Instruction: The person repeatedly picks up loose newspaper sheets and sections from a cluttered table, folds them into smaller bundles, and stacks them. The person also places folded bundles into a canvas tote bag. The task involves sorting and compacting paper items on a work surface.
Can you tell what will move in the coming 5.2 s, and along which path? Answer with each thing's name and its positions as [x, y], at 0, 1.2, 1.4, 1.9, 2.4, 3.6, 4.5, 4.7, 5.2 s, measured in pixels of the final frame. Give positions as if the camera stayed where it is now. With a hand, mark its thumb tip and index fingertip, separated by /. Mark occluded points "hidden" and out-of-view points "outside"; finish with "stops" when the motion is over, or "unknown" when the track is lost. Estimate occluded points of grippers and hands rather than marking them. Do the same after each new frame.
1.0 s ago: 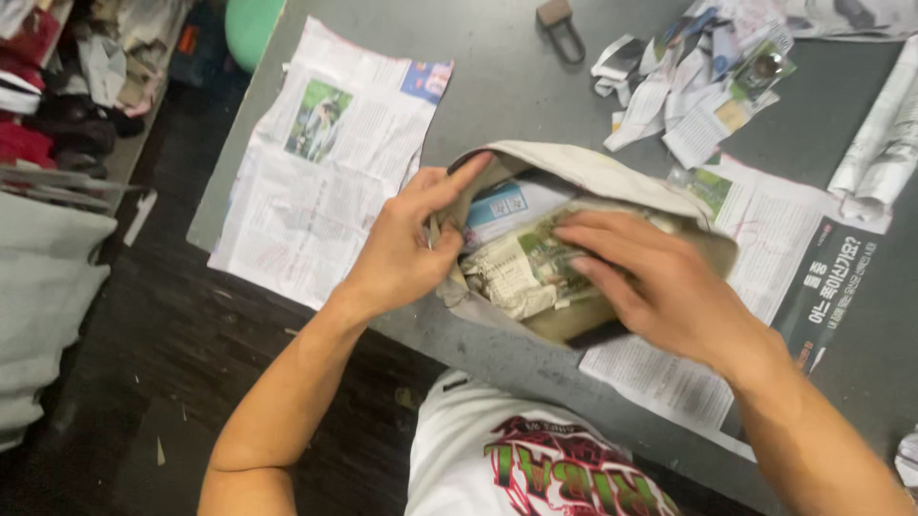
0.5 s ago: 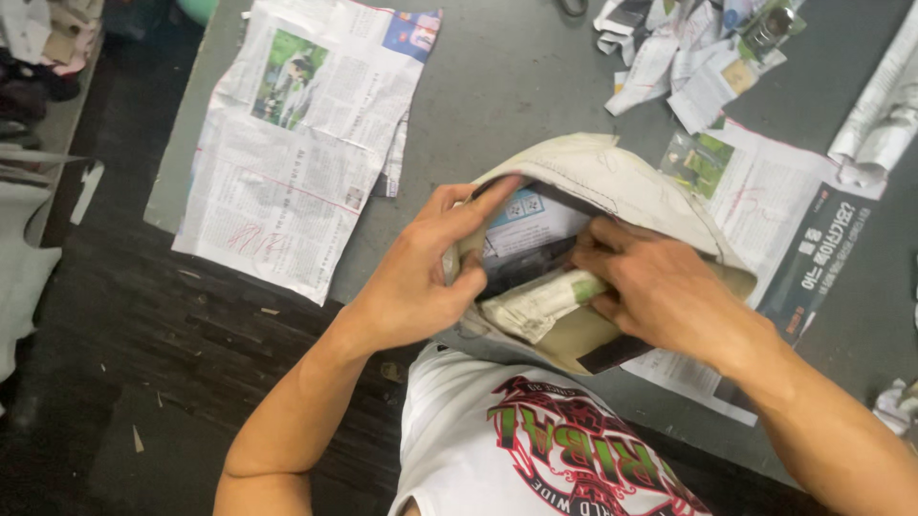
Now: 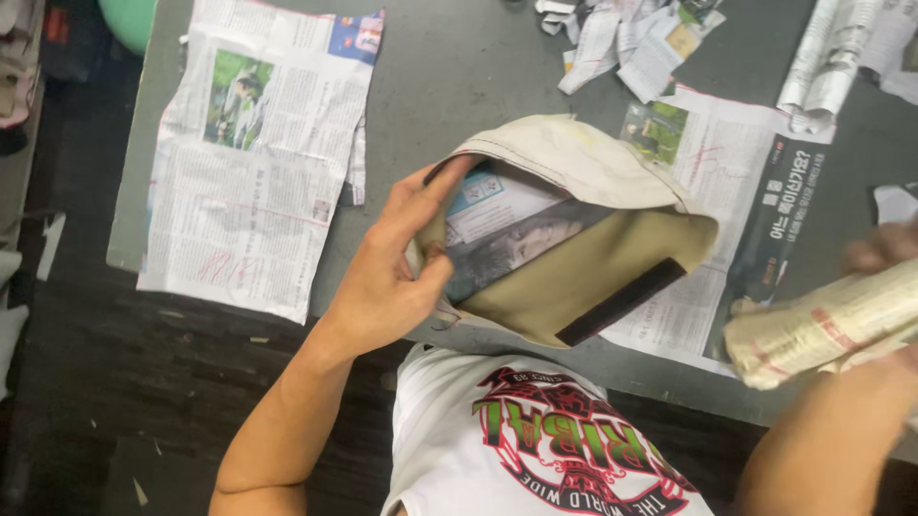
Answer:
cream canvas bag: [559, 229] [465, 158] [504, 194] [501, 192] [495, 161] [491, 181] [451, 153] stops
yellowed newspaper bundle: [829, 324] [652, 328] [651, 328] [659, 306] [661, 324] stops
white newspaper bundle with blue patch: [491, 205] [522, 174] [509, 169] [477, 156] [447, 143] [819, 258] [690, 349] [648, 327] [627, 306]
left hand: [436, 261]/[463, 159] [442, 214]/[464, 120] [448, 269]/[488, 223] [463, 251]/[487, 198] [400, 176]/[454, 81] [450, 199]/[471, 128] [677, 382]/[663, 321] [625, 331]/[625, 322] [604, 319]/[605, 298]
right hand: outside [707, 318]/[685, 299] [697, 314]/[680, 294] [680, 295]/[730, 276] [488, 187]/[473, 117] [802, 268]/[811, 214] [655, 355]/[661, 330] [659, 341]/[668, 302] [630, 336]/[651, 285]

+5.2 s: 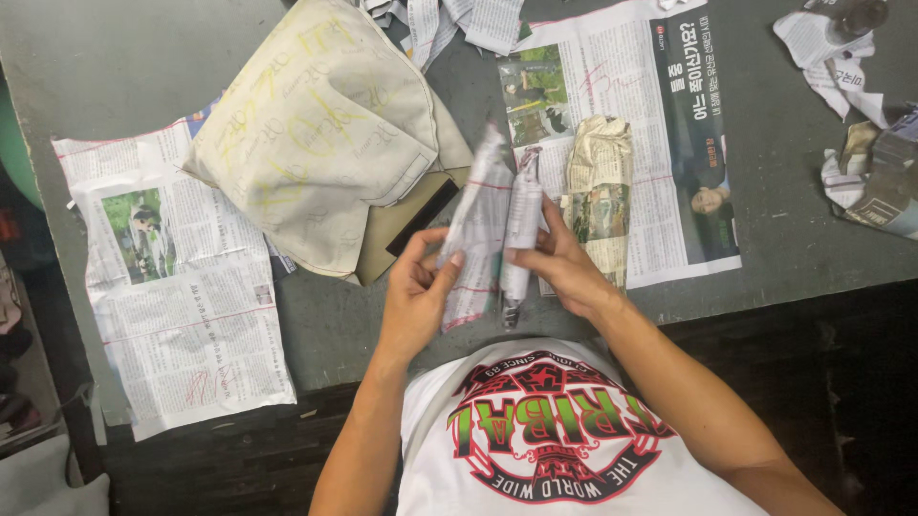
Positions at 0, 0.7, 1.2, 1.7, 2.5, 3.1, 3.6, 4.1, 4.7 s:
yellowed newspaper bundle: [600, 204] [600, 204] [600, 204] [600, 204] [600, 204] [600, 204] [550, 221] [578, 212] [566, 220]
white newspaper bundle with blue patch: [495, 232] [507, 264] [495, 271] [478, 234] [451, 184] [123, 13] outside stops
left hand: [458, 256]/[457, 235] [489, 307]/[489, 293] [452, 308]/[465, 274] [478, 268]/[452, 224] [434, 189]/[399, 138] outside outside [538, 231]/[522, 200] [543, 258]/[529, 190]
right hand: [514, 259]/[533, 198] [507, 274]/[514, 238] [524, 280]/[528, 212] [485, 281]/[511, 211] [463, 255]/[480, 189] [531, 241]/[527, 216] [541, 240]/[590, 199] [576, 229]/[607, 195] [626, 243]/[625, 214]

